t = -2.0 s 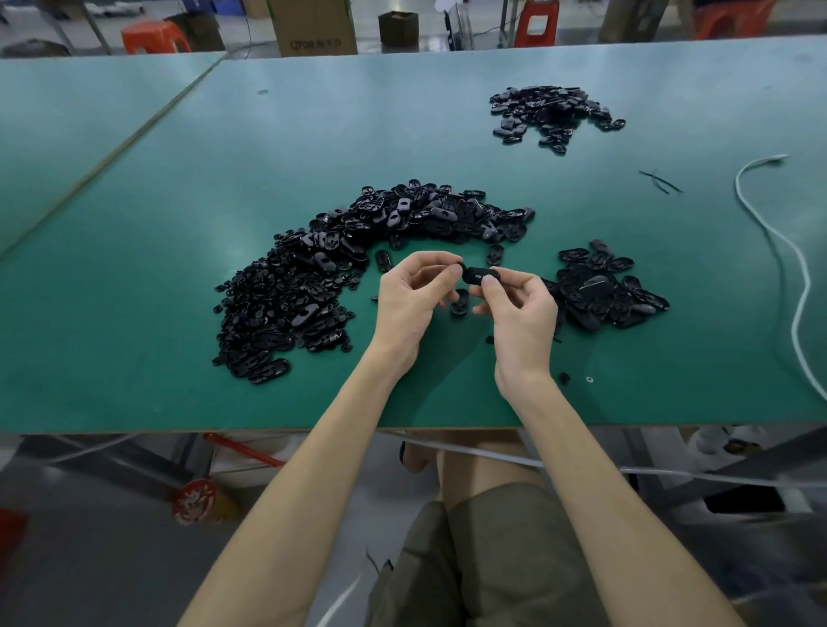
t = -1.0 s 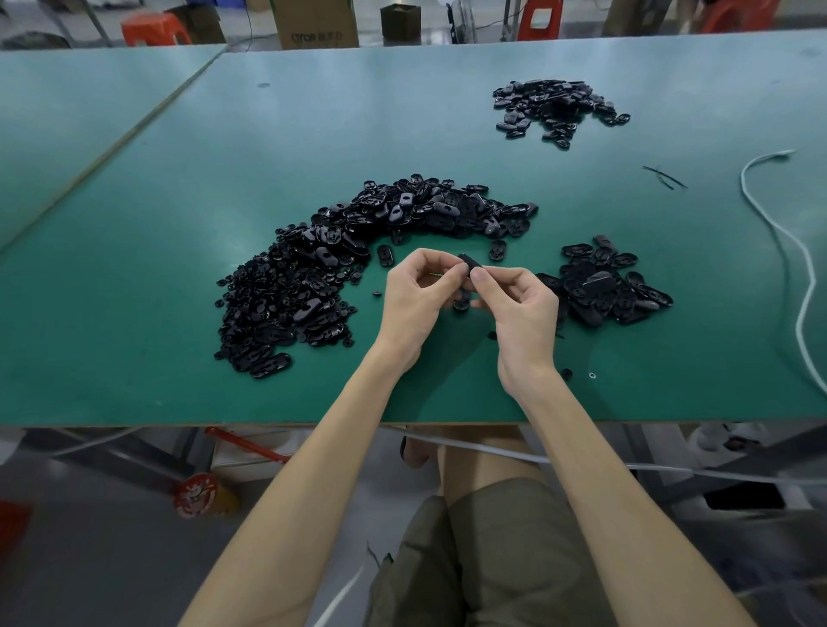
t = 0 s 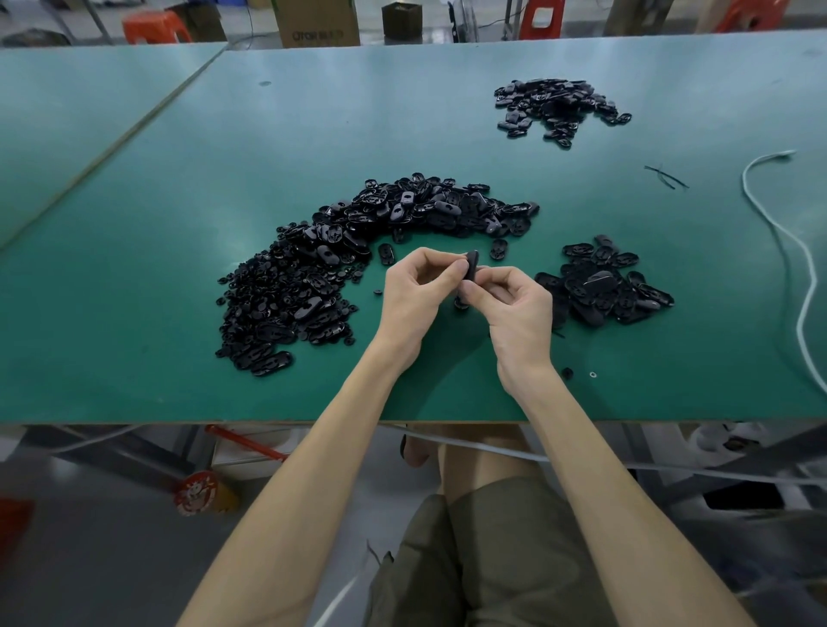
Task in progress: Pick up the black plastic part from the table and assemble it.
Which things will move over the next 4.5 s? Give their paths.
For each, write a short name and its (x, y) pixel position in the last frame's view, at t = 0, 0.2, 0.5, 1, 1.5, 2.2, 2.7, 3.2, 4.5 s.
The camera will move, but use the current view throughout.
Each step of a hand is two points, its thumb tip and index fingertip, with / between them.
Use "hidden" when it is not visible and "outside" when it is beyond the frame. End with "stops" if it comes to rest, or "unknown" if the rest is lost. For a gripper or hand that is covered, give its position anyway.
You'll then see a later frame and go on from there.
black oval plastic part: (472, 265) (470, 264) (467, 260) (451, 248) (472, 264) (473, 270) (464, 273) (472, 269) (475, 269)
left hand: (461, 269)/(460, 267) (462, 270)/(458, 264) (463, 265)/(462, 255) (452, 258)/(449, 252) (465, 271)/(469, 256) (466, 280)/(473, 259) (458, 282)/(468, 266) (467, 278)/(471, 260) (466, 279)/(474, 261)
right hand: (460, 290)/(473, 285) (459, 292)/(472, 283) (461, 285)/(472, 276) (467, 283)/(467, 264) (482, 275)/(479, 265) (480, 277)/(482, 268) (474, 280)/(475, 273) (481, 275)/(481, 270) (484, 277)/(481, 274)

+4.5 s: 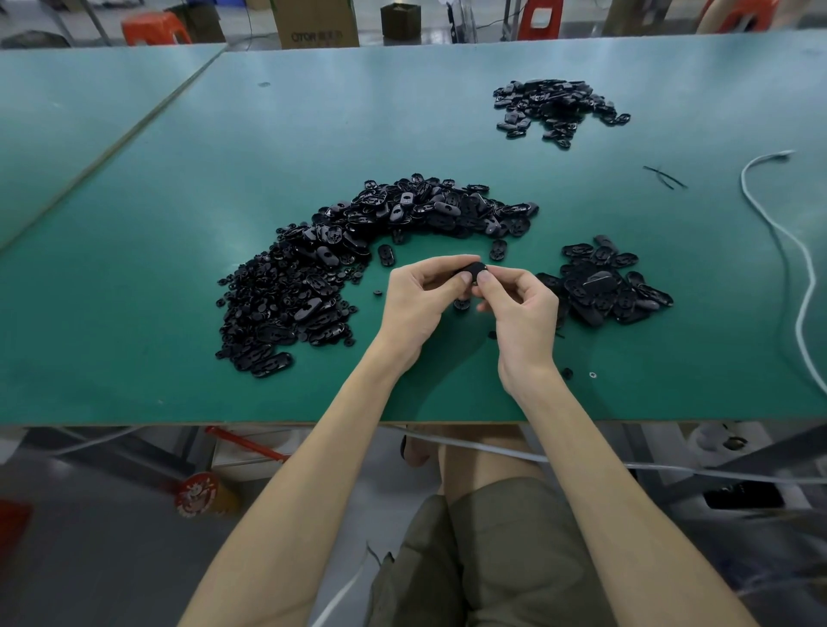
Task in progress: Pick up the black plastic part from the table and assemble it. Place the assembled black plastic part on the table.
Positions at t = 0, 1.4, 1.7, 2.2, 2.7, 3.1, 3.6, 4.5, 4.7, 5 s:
black oval plastic part: (461, 303) (461, 303) (462, 300) (465, 303) (464, 287) (455, 288) (457, 288) (470, 279) stops
left hand: (466, 280)/(474, 262) (474, 254)/(469, 260) (464, 286)/(454, 286) (478, 297)/(456, 290) (452, 280)/(458, 287) (441, 280)/(443, 281) (383, 278)/(374, 282) (447, 259)/(451, 255) (452, 265)/(455, 256) (459, 269)/(462, 257)
right hand: (483, 278)/(481, 274) (486, 279)/(480, 272) (490, 280)/(484, 273) (500, 278)/(490, 271) (481, 273)/(484, 274) (466, 280)/(471, 279) (470, 278)/(473, 278) (486, 276)/(489, 270) stops

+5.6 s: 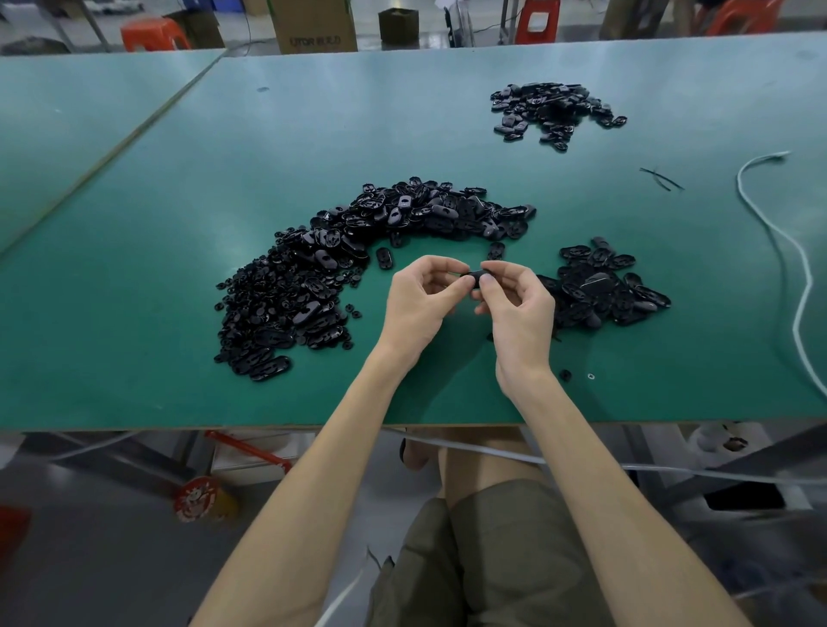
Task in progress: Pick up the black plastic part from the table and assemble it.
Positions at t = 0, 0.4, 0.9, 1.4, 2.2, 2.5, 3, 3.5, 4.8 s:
black oval plastic part: (476, 277) (475, 277) (468, 273) (461, 266) (463, 267) (470, 275) (478, 275) (475, 273) (477, 279)
left hand: (469, 281)/(463, 275) (466, 282)/(462, 275) (462, 276)/(452, 268) (458, 269)/(455, 265) (459, 269)/(461, 252) (466, 280)/(473, 263) (470, 286)/(473, 265) (470, 282)/(470, 266) (471, 287)/(472, 272)

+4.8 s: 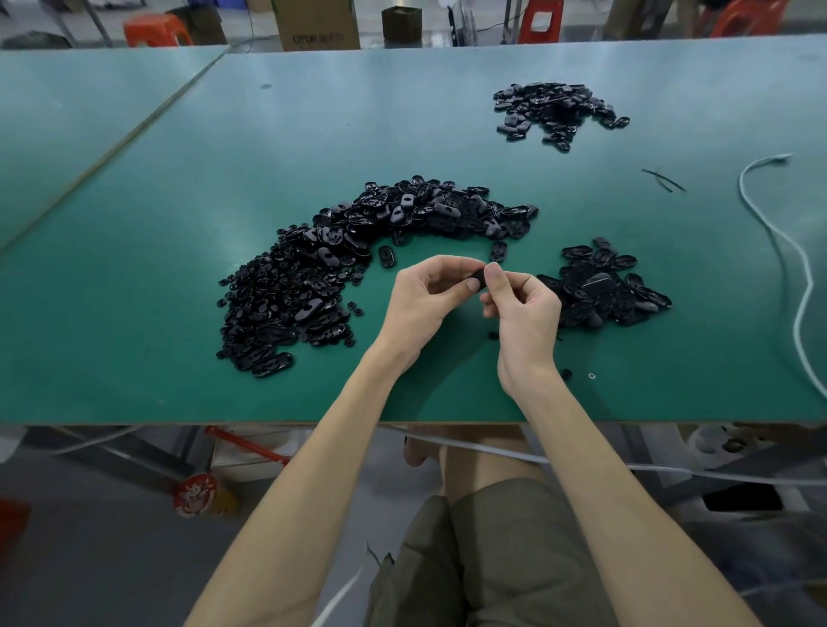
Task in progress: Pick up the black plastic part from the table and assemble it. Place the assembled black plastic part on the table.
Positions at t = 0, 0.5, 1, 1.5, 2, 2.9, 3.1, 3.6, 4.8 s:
black oval plastic part: (479, 278) (478, 276) (556, 232) hidden hidden hidden hidden hidden hidden
black oval plastic part: (386, 256) (386, 256) (386, 256) (386, 256) (425, 266) (463, 274) (462, 274) (462, 275) (475, 269)
left hand: (473, 286)/(474, 271) (471, 285)/(472, 273) (539, 240)/(548, 227) (445, 249)/(463, 232) (410, 247)/(409, 260) (367, 267)/(368, 263) (359, 261)/(364, 251) (387, 266)/(383, 265) (444, 261)/(444, 260)
right hand: (491, 266)/(487, 282) (489, 266)/(486, 282) (495, 285)/(491, 280) (495, 286)/(493, 273) (496, 286)/(493, 273) (473, 284)/(471, 276) (474, 285)/(472, 276) (472, 285)/(471, 277) (484, 280)/(484, 274)

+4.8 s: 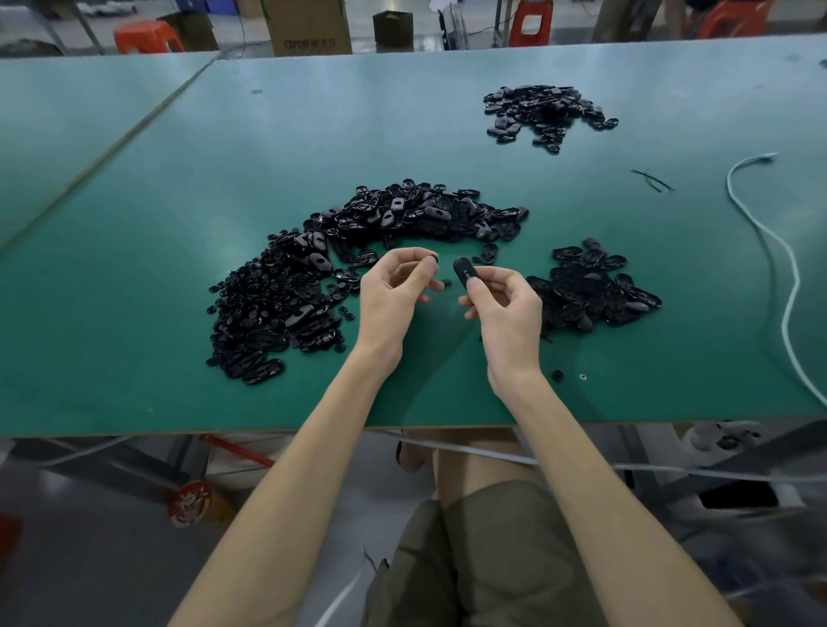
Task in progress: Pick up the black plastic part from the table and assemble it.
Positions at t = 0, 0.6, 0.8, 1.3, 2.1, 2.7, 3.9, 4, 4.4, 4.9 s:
black oval plastic part: (465, 271) (465, 274) (469, 269) (464, 269) (465, 271) (457, 268) (447, 262) (451, 260) (460, 276) (470, 282)
left hand: (434, 264)/(434, 263) (440, 272)/(439, 267) (445, 274)/(444, 270) (453, 280)/(451, 275) (455, 279)/(455, 283) (453, 275)/(444, 283) (446, 267)/(447, 266) (446, 268)/(449, 267) (459, 285)/(461, 287) (461, 290)/(467, 285)
right hand: (474, 282)/(475, 276) (473, 283)/(474, 277) (471, 283)/(474, 277) (457, 289)/(465, 282) (459, 286)/(465, 274) (468, 278)/(457, 273) (453, 288)/(455, 289) (451, 288)/(453, 288) (467, 274)/(468, 277) (479, 272)/(477, 275)

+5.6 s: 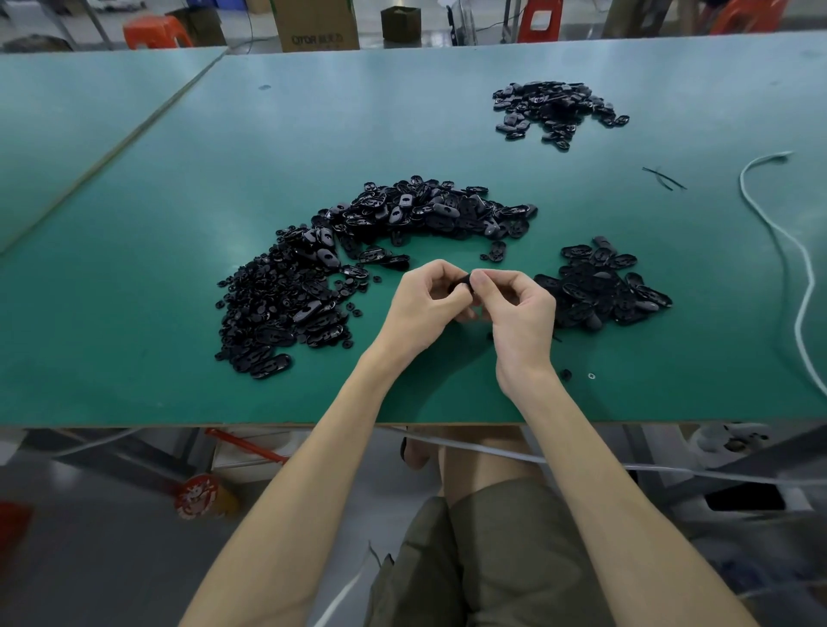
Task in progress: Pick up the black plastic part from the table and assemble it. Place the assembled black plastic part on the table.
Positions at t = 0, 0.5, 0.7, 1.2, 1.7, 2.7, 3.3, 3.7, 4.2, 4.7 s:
black oval plastic part: (463, 283) (471, 276) (473, 277) (492, 248) hidden hidden hidden hidden hidden hidden
black oval plastic part: (397, 261) (397, 261) (397, 261) (397, 261) (397, 261) (455, 289) (458, 282) (461, 280) (468, 279) (470, 279)
left hand: (461, 292)/(466, 293) (467, 285)/(471, 284) (465, 285)/(472, 281) (478, 256)/(486, 252) (537, 243)/(548, 240) (457, 284)/(444, 273) (370, 268)/(372, 269) (449, 255)/(450, 258) (447, 257)/(451, 277) (453, 264)/(452, 285)
right hand: (474, 276)/(475, 277) (485, 272)/(481, 274) (488, 272)/(484, 269) (491, 280)/(478, 273) (488, 292)/(475, 284) (471, 280)/(469, 275) (476, 282)/(476, 273) stops

